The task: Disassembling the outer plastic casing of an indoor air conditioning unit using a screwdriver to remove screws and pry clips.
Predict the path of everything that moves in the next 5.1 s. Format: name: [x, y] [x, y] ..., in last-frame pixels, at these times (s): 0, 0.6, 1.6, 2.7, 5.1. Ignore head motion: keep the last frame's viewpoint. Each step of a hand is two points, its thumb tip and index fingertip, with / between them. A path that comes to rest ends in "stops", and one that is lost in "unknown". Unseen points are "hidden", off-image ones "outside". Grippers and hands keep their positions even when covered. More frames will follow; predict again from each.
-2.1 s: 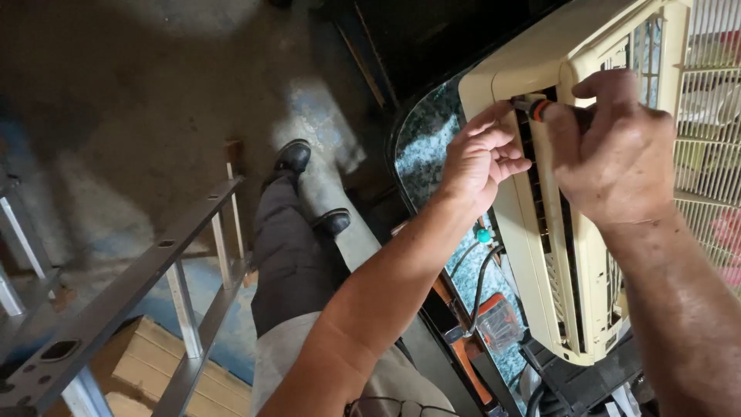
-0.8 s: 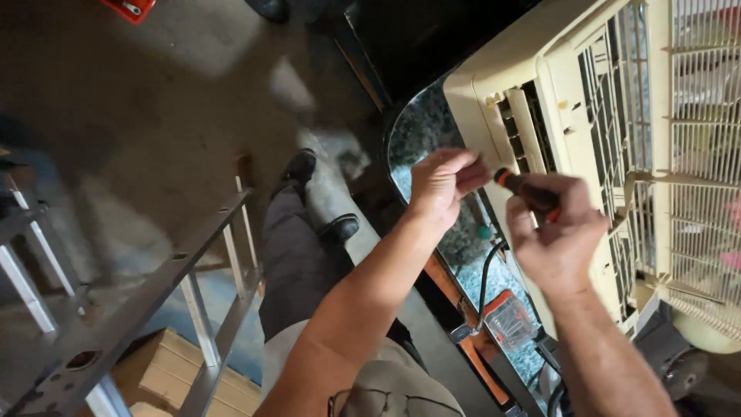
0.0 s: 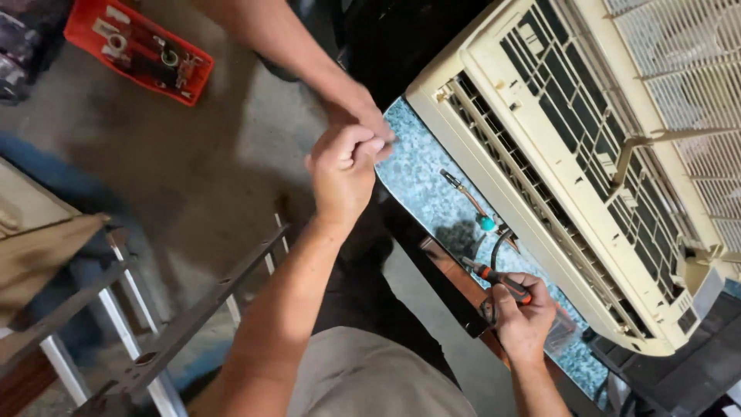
orange and black screwdriver: [500, 281] [504, 308] [495, 308] [298, 270] hidden
left hand: [374, 137]/[374, 144] [395, 194]/[401, 201] [363, 242]/[357, 234] [288, 251]/[291, 258] unknown
right hand: [501, 286]/[506, 283] [507, 313]/[509, 316] [501, 312]/[509, 311] [347, 269]/[350, 265] [367, 149]/[369, 145]

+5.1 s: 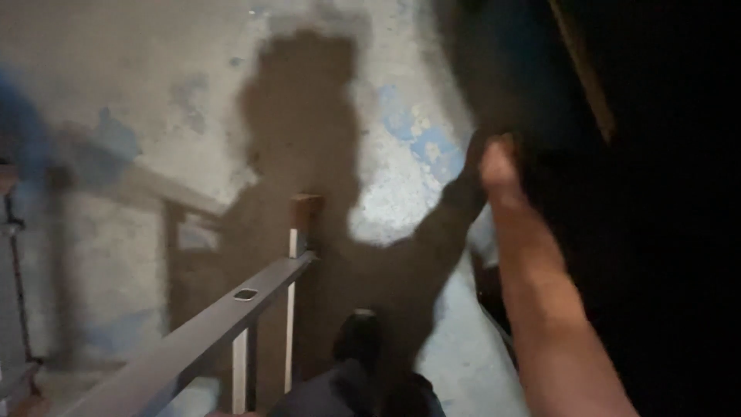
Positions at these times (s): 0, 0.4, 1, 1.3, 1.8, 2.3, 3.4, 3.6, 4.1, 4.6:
right hand: [492, 158]/[497, 154] [462, 188]/[454, 184] unknown

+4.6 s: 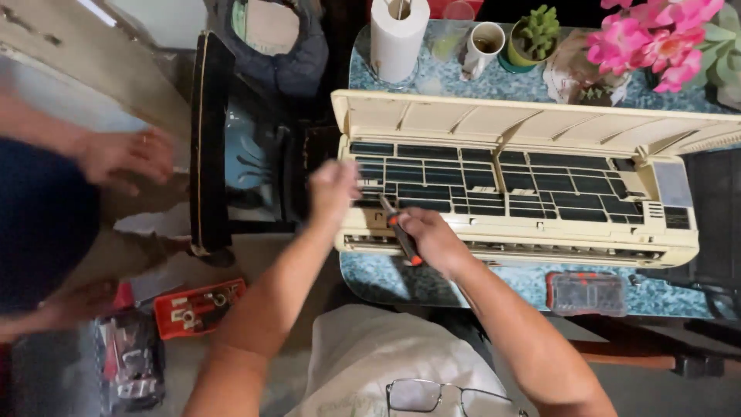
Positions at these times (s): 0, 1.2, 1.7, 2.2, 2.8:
orange and black screwdriver: [401, 234] [343, 180] [350, 183] [379, 198] [595, 229]
cream air conditioner unit with hinged cover: [515, 191] [508, 187] [515, 189] [509, 183] [494, 179]
left hand: [351, 161]/[356, 170] [344, 133]/[348, 125] [343, 129]/[349, 126] [350, 136]/[356, 130] [377, 165]/[346, 138]
right hand: [401, 218]/[392, 223] [344, 152]/[335, 167] [348, 159]/[340, 168] [371, 194]/[369, 203] [607, 210]/[595, 219]

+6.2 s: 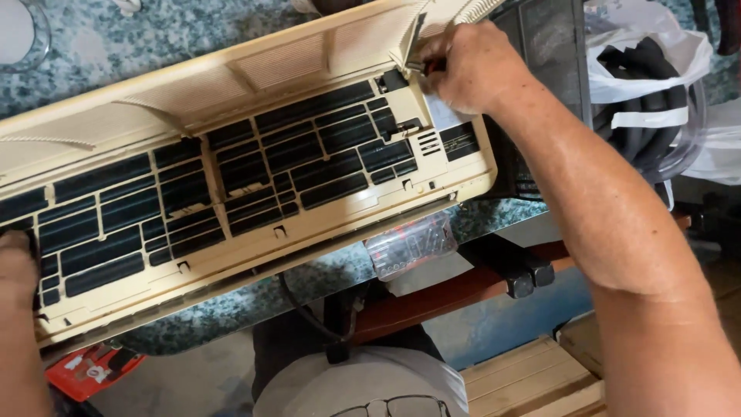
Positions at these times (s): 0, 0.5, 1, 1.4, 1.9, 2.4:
orange and black screwdriver: [433, 65] [454, 70] [353, 269] [335, 257] hidden hidden
cream air conditioner unit with hinged cover: [226, 197] [237, 196] [222, 194] [204, 190] stops
left hand: [39, 236]/[43, 249] [29, 229]/[24, 225] unknown
right hand: [429, 81]/[413, 63] [464, 89]/[439, 77] [356, 273]/[344, 271] [327, 264]/[324, 265] [329, 264]/[316, 256] [311, 265]/[310, 255]

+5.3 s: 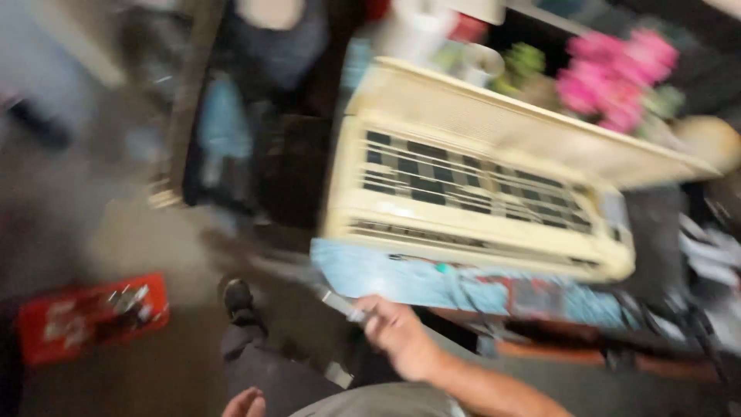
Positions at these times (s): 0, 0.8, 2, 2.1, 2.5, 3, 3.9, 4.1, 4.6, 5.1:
flat metal prying tool: [345, 307] [617, 248] [642, 234] [637, 233] [636, 233] [652, 231] [627, 233] [634, 233] [621, 233] [630, 258]
cream air conditioner unit with hinged cover: [480, 197] [541, 226] [483, 215] [518, 215] [515, 214] [508, 216] [506, 216] [507, 217] [501, 216] [509, 219]
left hand: [261, 399]/[258, 390] [444, 106]/[436, 90] [346, 87]/[347, 105] [384, 122]/[385, 124] [644, 196]/[639, 159] [605, 167]/[611, 177] [618, 159]/[608, 175] [622, 160]/[609, 174] [614, 155]/[601, 165] [616, 165]/[624, 168]
right hand: [364, 322]/[352, 316] [620, 247]/[613, 242] [649, 242]/[638, 233] [644, 242]/[634, 234] [644, 242]/[634, 233] [652, 235]/[642, 234] [632, 241]/[625, 231] [637, 234]/[628, 236] [626, 242]/[621, 231] [631, 282]/[636, 287]

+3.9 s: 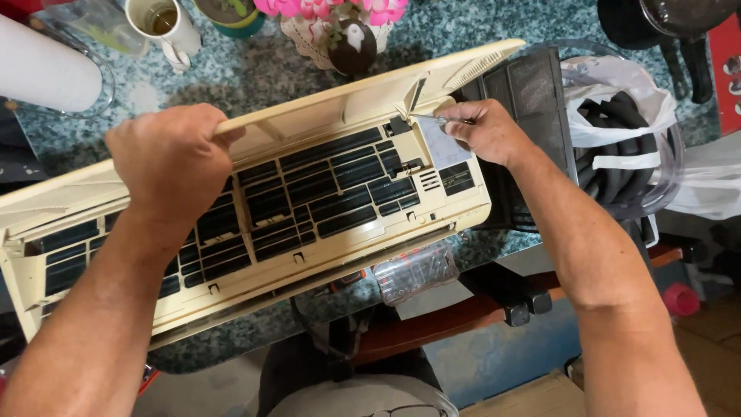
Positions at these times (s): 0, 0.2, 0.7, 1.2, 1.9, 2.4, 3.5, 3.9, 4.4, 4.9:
flat metal prying tool: [438, 118] [426, 124] [436, 121] [413, 182] [25, 283] outside outside outside [4, 276] [7, 274]
cream air conditioner unit with hinged cover: [249, 224] [248, 226] [248, 225] [276, 213] [254, 220] [245, 222] [225, 239] [230, 235] [236, 240] [232, 243]
left hand: [228, 101]/[203, 153] [237, 97]/[200, 153] [225, 97]/[204, 135] [217, 121]/[229, 118] outside outside outside [6, 227]/outside [2, 230]/outside outside
right hand: [448, 127]/[437, 116] [424, 127]/[428, 130] [447, 131]/[436, 117] [434, 212]/[437, 219] [19, 304]/[37, 266] outside outside outside/[13, 299] [4, 290]/[25, 290] [10, 285]/[21, 290]

